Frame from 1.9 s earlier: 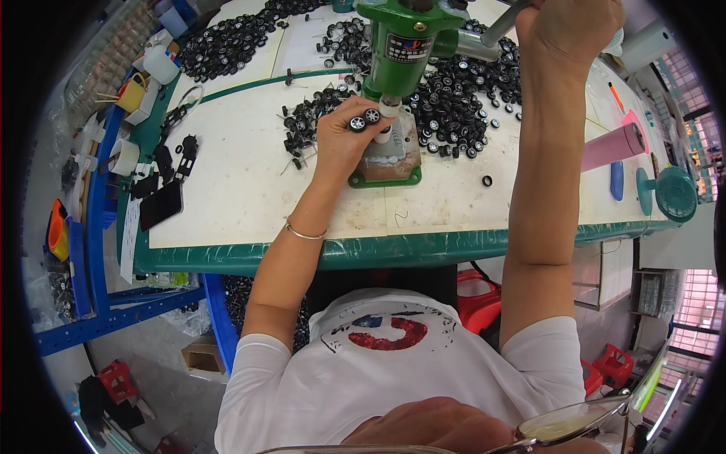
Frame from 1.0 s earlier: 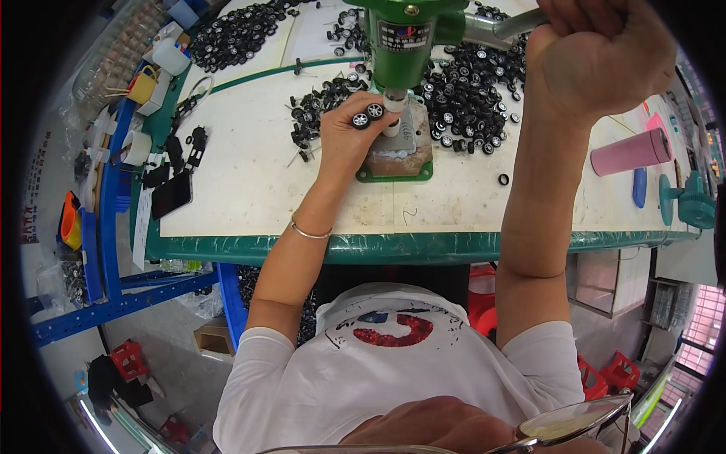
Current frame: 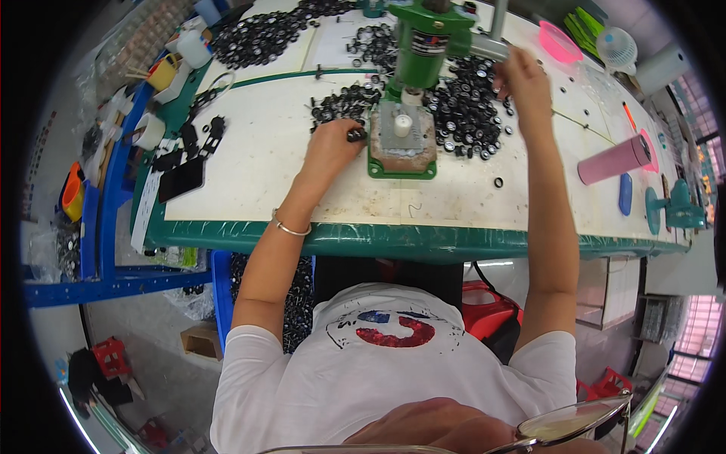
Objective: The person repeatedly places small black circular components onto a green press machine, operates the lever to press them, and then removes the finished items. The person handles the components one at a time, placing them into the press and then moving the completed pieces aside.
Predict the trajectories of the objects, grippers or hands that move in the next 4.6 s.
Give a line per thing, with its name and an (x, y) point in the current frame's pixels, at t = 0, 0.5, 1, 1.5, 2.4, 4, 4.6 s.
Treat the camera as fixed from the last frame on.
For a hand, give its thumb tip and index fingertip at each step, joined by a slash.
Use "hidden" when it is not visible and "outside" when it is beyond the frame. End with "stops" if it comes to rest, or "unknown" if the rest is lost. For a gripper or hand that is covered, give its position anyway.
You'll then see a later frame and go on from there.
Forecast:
bunch of black wheel-and-axle assemblies: (356, 134) (330, 131) (358, 112) (360, 113) (384, 109) (377, 111) (376, 107)
small black wheel: hidden (451, 145) (406, 119) (399, 120) stops
left hand: (364, 141)/(358, 127) (349, 114)/(348, 112) (382, 113)/(380, 109) (385, 119)/(383, 109) (410, 117)/(408, 104) (405, 120)/(402, 108) (396, 112)/(395, 105)
right hand: (505, 51)/(494, 56) (448, 149)/(453, 143) (413, 117)/(409, 112) (407, 118)/(404, 113) (494, 54)/(487, 50) unknown

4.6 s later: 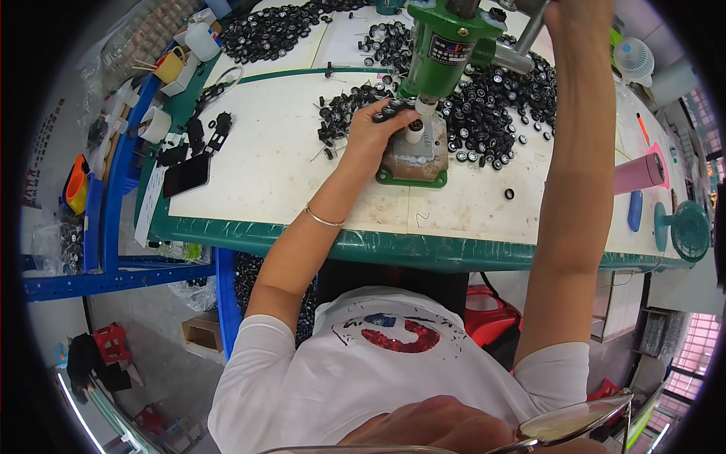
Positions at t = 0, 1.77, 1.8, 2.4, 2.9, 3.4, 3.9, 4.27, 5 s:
metal press lever: (532, 28) (531, 23) (531, 23) (531, 23) (534, 28) (534, 33) (547, 51) (535, 39) (529, 26)
bunch of black wheel-and-axle assemblies: (391, 110) (373, 120) (373, 120) (398, 110) (400, 108) (395, 110) (392, 114) (393, 114) (308, 143)
left hand: (411, 117)/(411, 108) (394, 126)/(394, 119) (393, 125)/(393, 118) (425, 121)/(421, 113) (427, 124)/(422, 116) (425, 121)/(420, 113) (423, 124)/(420, 114) (422, 125)/(419, 117) (324, 147)/(310, 150)

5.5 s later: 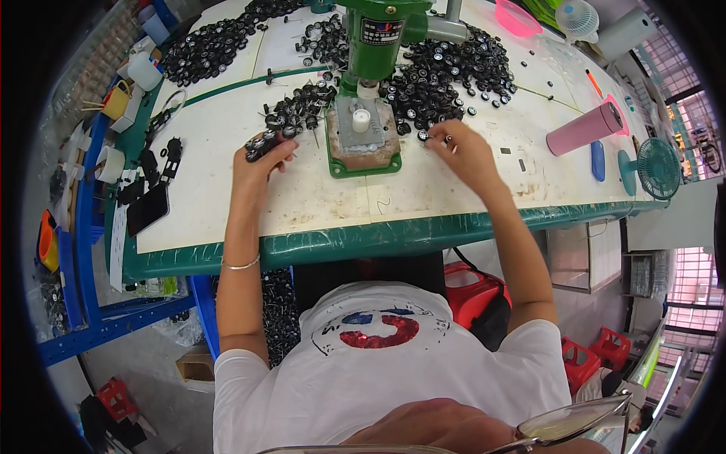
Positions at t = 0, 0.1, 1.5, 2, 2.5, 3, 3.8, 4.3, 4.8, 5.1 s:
metal press lever: (454, 9) (454, 9) (454, 9) outside outside (473, 7) outside (453, 0) stops
bunch of black wheel-and-axle assemblies: (263, 143) (279, 130) (336, 105) (335, 103) (337, 103) (329, 110) (275, 114) (284, 119) (291, 124) (304, 109)
small black wheel: (423, 136) (427, 139) (362, 117) (362, 117) (362, 117) (362, 117) hidden hidden hidden hidden
small black wheel: hidden hidden hidden hidden hidden hidden hidden hidden (421, 130) (378, 106)
left hand: (292, 145)/(291, 143) (302, 132)/(303, 130) (369, 108)/(362, 100) (369, 107)/(364, 98) (371, 106)/(365, 101) (364, 113)/(358, 106) (304, 108)/(300, 110) (318, 135)/(302, 138) (320, 125)/(314, 121) (339, 102)/(339, 98)
right hand: (431, 145)/(437, 137) (428, 147)/(432, 141) (463, 19)/(447, 16) unknown

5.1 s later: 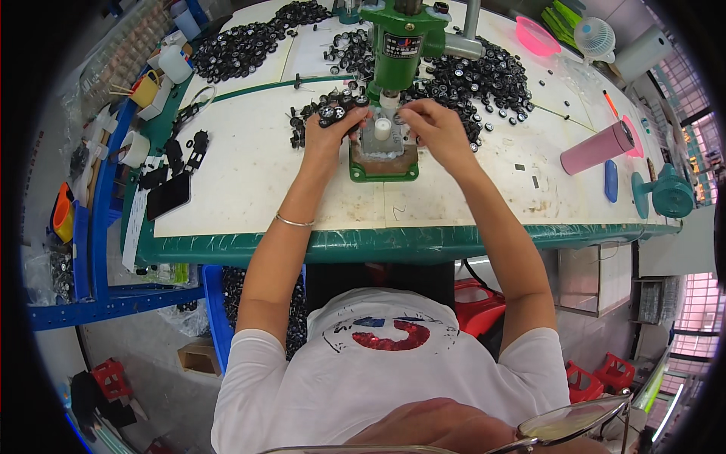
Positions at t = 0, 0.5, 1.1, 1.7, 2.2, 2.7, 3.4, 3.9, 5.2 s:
bunch of black wheel-and-axle assemblies: (330, 115) (341, 123) (356, 114) (360, 115) (360, 118) (359, 117) (360, 120) (318, 102) hidden
small black wheel: (400, 117) (385, 126) (385, 126) (385, 126) (385, 126) (385, 126) hidden hidden hidden
left hand: (363, 111)/(364, 107) (370, 124)/(365, 120) (389, 116)/(384, 113) (391, 116)/(385, 110) (391, 119)/(379, 121) (391, 117)/(379, 119) (392, 124)/(383, 123) (346, 95)/(346, 94) (275, 197)/(272, 181)
right hand: (403, 116)/(403, 116) (395, 113)/(386, 113) outside outside outside outside outside/(558, 20) outside (435, 136)/(430, 121)

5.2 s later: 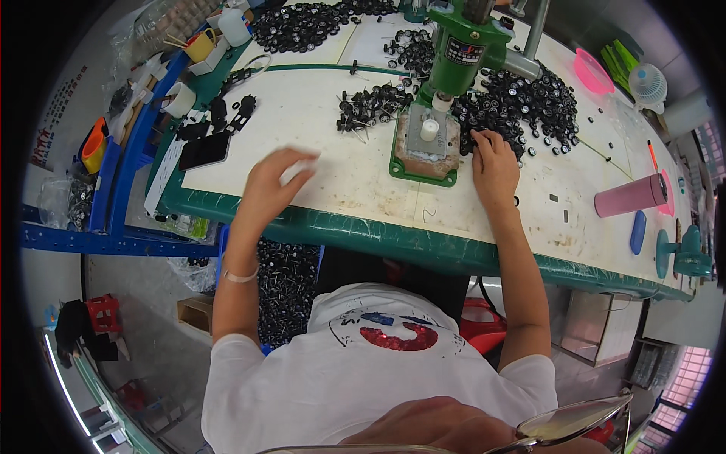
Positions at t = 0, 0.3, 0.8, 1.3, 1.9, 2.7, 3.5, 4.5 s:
metal press lever: (537, 28) (537, 28) (537, 28) (537, 28) (537, 28) (537, 28) (534, 35) (551, 46)
black wheel with axle: hidden hidden (370, 115) (357, 128) (382, 133) (431, 110) (431, 115) (425, 120)
small black wheel: hidden hidden hidden (472, 140) (430, 126) (432, 128) (432, 128) hidden
left hand: (311, 173)/(311, 157) (364, 133)/(366, 115) (373, 118)/(378, 108) (353, 124)/(346, 122) (380, 128)/(380, 135) (442, 119)/(443, 112) (438, 122)/(439, 117) (433, 125)/(436, 115)
right hand: (478, 148)/(476, 133) (478, 149)/(477, 136) (478, 150)/(479, 143) (475, 147)/(474, 137) (434, 135)/(433, 122) (562, 56)/(546, 47) unknown

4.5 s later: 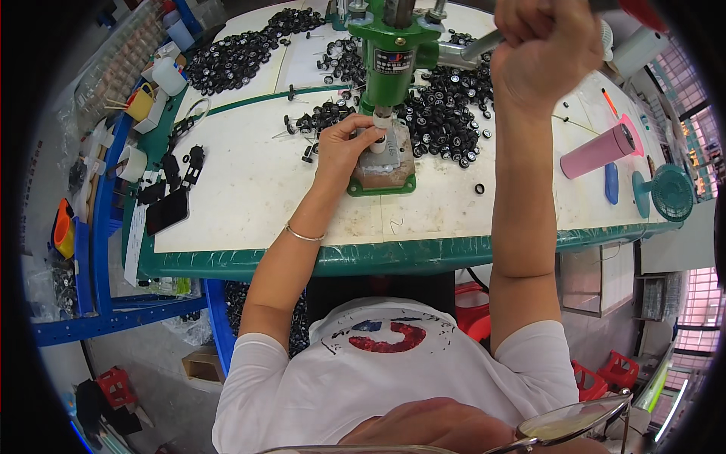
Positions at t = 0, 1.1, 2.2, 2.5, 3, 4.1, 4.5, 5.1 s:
metal press lever: (485, 43) (468, 18) (468, 18) (468, 18) (468, 18) (453, 29) (438, 40) (562, 59)
black wheel with axle: (373, 131) (312, 162) (335, 133) (338, 132) (356, 129) (352, 133) (349, 136) (344, 134)
small black wheel: hidden (427, 136) (384, 133) (377, 137) (379, 139) (379, 139) (379, 139) hidden
black wheel with axle: hidden hidden (361, 116) (367, 116) (385, 119) hidden hidden hidden
left hand: (382, 134)/(383, 123) (329, 168)/(311, 170) (364, 126)/(357, 121) (368, 128)/(363, 121) (388, 128)/(386, 122) (385, 131)/(382, 124) (382, 132)/(379, 126) (380, 132)/(376, 117)
right hand: outside/(579, 27) (433, 136)/(432, 129) (398, 124)/(398, 124) (385, 130)/(390, 124) (481, 36)/(463, 37) unknown

